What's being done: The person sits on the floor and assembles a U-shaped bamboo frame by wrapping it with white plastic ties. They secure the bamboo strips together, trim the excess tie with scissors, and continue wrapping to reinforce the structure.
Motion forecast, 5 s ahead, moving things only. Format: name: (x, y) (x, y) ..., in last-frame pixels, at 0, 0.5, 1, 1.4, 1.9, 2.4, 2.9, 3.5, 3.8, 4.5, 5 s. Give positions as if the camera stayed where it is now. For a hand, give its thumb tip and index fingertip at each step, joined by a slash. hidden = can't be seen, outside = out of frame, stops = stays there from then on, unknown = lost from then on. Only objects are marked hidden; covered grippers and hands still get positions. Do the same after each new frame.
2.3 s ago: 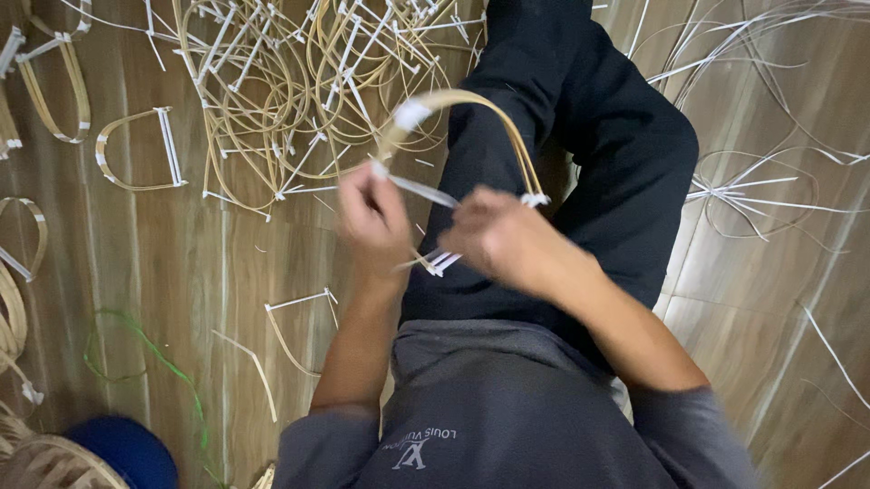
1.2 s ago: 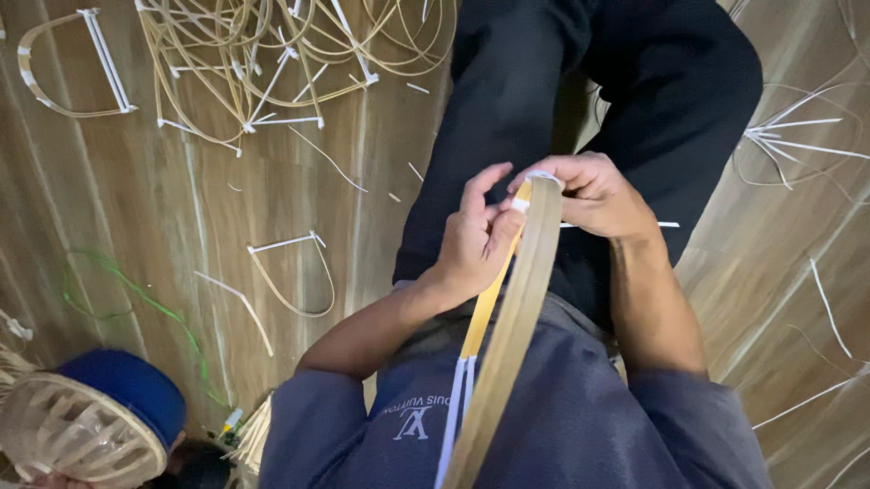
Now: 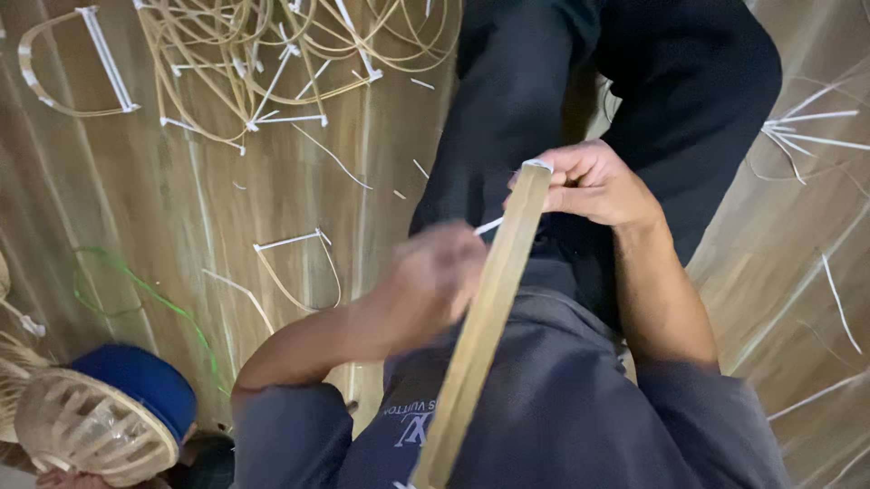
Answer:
U-shaped bamboo frame with white crossbars: (489, 312) (469, 313) (455, 298) (451, 298) (435, 290) (433, 287) (437, 287) (437, 290) (436, 288) (444, 304) (452, 314)
white plastic tie: (488, 227) (502, 223) (515, 219) (521, 212) (509, 219) (524, 207) (517, 217) (518, 219) (525, 221) (423, 137) (399, 160)
left hand: (491, 291)/(498, 273) (503, 256)/(498, 240) (512, 257)/(516, 242) (518, 231)/(518, 230) (524, 240)/(526, 226) (525, 229)/(521, 224) (520, 242)/(518, 241) (525, 227)/(519, 236) (542, 212)/(527, 203) (488, 187)/(482, 174) (415, 154)/(409, 155)
right hand: (540, 203)/(520, 184) (541, 206)/(524, 186) (545, 206)/(527, 185) (545, 206)/(528, 181) (540, 209)/(520, 185) (537, 207)/(518, 177) (544, 208)/(524, 178) (539, 207)/(520, 176) (540, 207)/(520, 175) (528, 212)/(519, 171) (514, 220)/(522, 185)

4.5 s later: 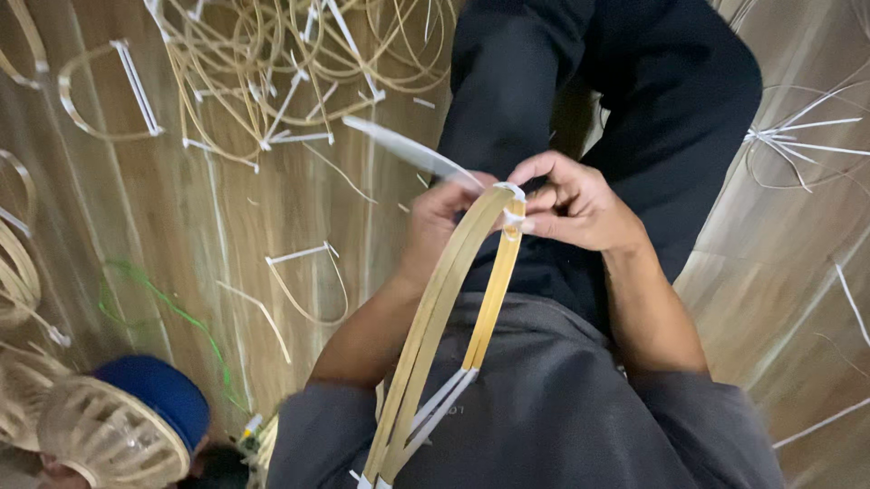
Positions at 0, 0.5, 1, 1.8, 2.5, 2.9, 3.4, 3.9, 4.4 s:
U-shaped bamboo frame with white crossbars: (446, 312) (454, 322) (444, 318) (435, 310) (400, 287) (264, 81) (390, 113) (373, 107) (385, 89)
white plastic tie: (424, 153) (401, 175) (421, 177) (489, 219) (410, 132) (447, 113) (505, 83) (490, 99) (506, 104)
left hand: (486, 200)/(480, 188) (415, 170)/(410, 170) (460, 189)/(457, 184) (466, 195)/(463, 179) (430, 202)/(455, 201) (257, 148)/(270, 136) (376, 154)/(376, 140) (365, 163)/(371, 148) (309, 159)/(338, 161)
right hand: (526, 223)/(516, 184) (513, 231)/(520, 197) (496, 227)/(486, 184) (501, 220)/(499, 185) (518, 218)/(527, 157) (736, 183)/(727, 192) (627, 240)/(634, 255) (686, 229)/(692, 240) (542, 220)/(558, 211)

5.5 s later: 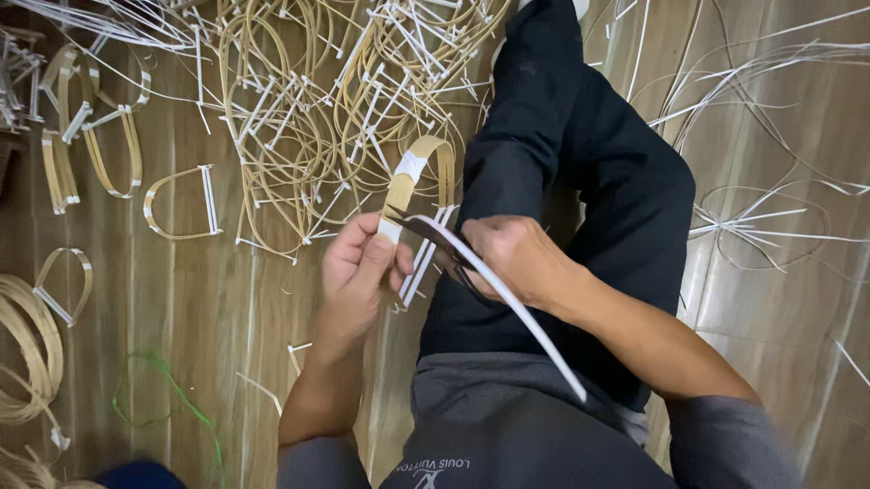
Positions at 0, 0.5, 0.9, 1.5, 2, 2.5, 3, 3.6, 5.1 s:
U-shaped bamboo frame with white crossbars: (415, 204) (382, 235) (431, 281) (498, 210) (434, 210) (532, 279) (443, 168) (531, 171) (468, 181)
black scissors: (446, 247) (527, 210) (481, 250) (597, 178) (738, 254) hidden hidden hidden hidden
left hand: (385, 237)/(398, 227) (359, 250)/(369, 221) (441, 260)/(444, 225) (473, 291)/(477, 291) (354, 231)/(368, 238) (461, 271)/(464, 294) (334, 201)/(357, 224) (420, 197)/(450, 214) (403, 198)/(426, 201)
right hand: (459, 268)/(471, 256) (488, 227)/(493, 213) (454, 320)/(447, 281) (507, 237)/(525, 224) (683, 252)/(689, 253) (612, 338)/(621, 340) (627, 330)/(632, 331) (566, 287)/(570, 259) (500, 285)/(506, 286)

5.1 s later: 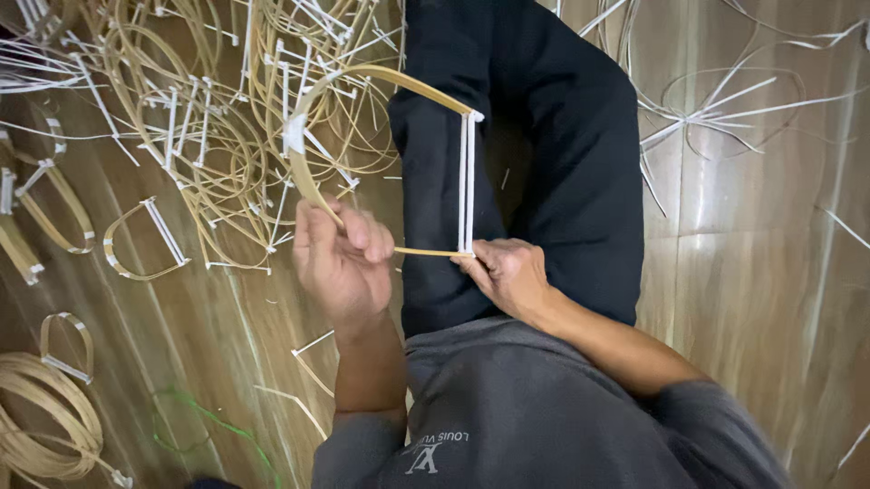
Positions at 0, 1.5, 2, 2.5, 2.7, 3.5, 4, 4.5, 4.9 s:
U-shaped bamboo frame with white crossbars: (383, 163) (366, 189) (369, 188) (341, 186) (274, 198) (377, 188) (379, 193) (383, 182) (379, 197)
left hand: (308, 211)/(333, 206) (296, 242)/(319, 237) (302, 241)/(325, 235) (271, 273)/(307, 282) (253, 303)/(286, 298) (395, 220)/(404, 227) (404, 221)/(412, 238) (408, 209)/(411, 219) (404, 227)/(407, 237)
right hand: (455, 258)/(463, 256) (448, 266)/(457, 258) (448, 264)/(456, 260) (447, 271)/(450, 244) (475, 242)/(475, 215) (585, 6)/outside (543, 5)/outside (555, 18)/(563, 1) outside

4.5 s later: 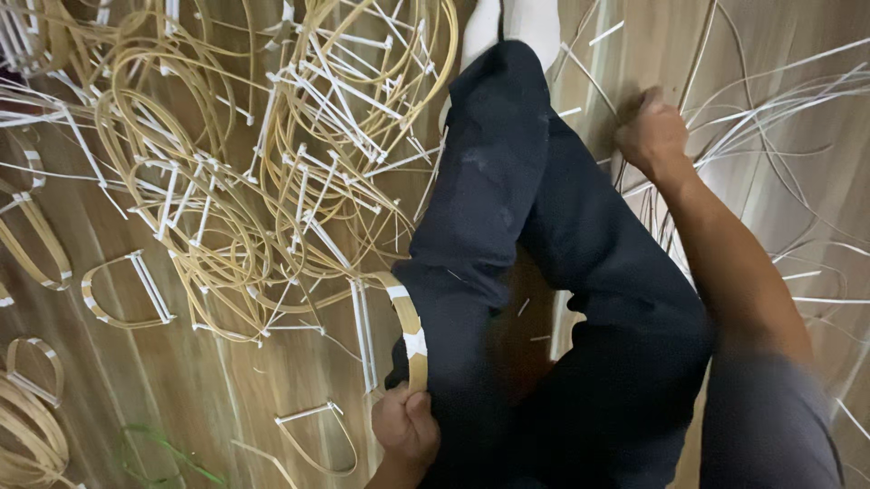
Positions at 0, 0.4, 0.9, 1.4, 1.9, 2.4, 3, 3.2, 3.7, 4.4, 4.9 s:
U-shaped bamboo frame with white crossbars: (396, 340) (388, 339) (391, 361) (403, 346) (371, 379) outside (399, 470) (352, 455) (297, 433) (245, 427) (249, 422)
white plastic tie: hidden hidden hidden (644, 77) (848, 312) outside outside outside outside outside outside
left hand: (420, 391)/(421, 392) (412, 395)/(414, 398) (420, 418)/(424, 414) (423, 394)/(427, 401) (396, 399)/(398, 394) outside outside outside (307, 473)/(319, 471) (255, 456)/(274, 455) (255, 454)/(275, 448)
right hand: (625, 123)/(641, 101) (608, 66)/(625, 58) (564, 30)/outside (637, 84)/(639, 83) (864, 300)/(842, 291) outside outside outside outside outside outside

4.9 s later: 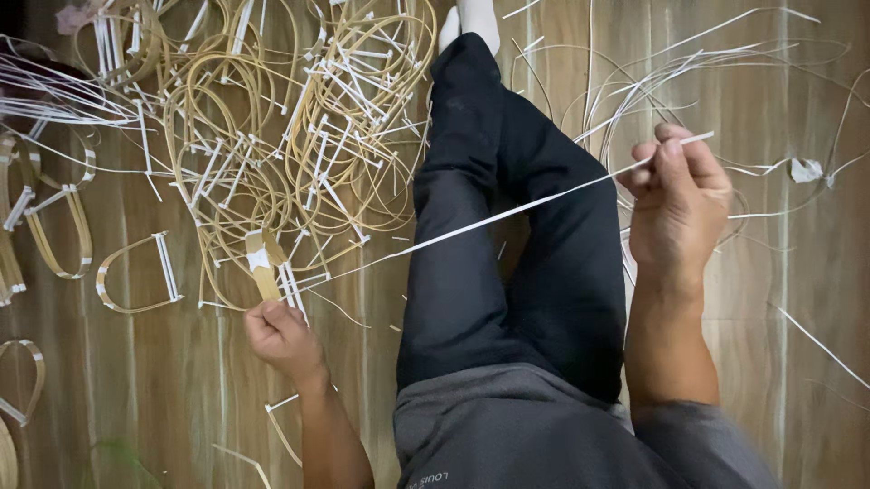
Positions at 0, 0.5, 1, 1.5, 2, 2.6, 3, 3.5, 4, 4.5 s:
U-shaped bamboo frame with white crossbars: (269, 269) (304, 254) (412, 226) (414, 228) (414, 226) (423, 226) (432, 227) (443, 228) (503, 261) (508, 277)
white plastic tie: (506, 213) (585, 179) (479, 290) (438, 282) (439, 279) (442, 279) (443, 277) (441, 271) (436, 272) (434, 286)
left hand: (268, 302)/(282, 311) (309, 296)/(316, 298) (409, 276)/(405, 282) (410, 279)/(410, 282) (411, 276)/(411, 282) (413, 275)/(414, 282) (409, 275)/(417, 286) (402, 278)/(414, 296) (439, 296)/(449, 322) (442, 299)/(459, 318)
right hand: (669, 144)/(662, 133) (729, 194)/(722, 179) (459, 296)/(450, 280) (439, 289)/(437, 285) (437, 286)/(452, 282) (437, 283)/(450, 280) (436, 282)/(443, 277) (461, 265)/(454, 265) (432, 262)/(425, 265) (432, 284)/(421, 268)

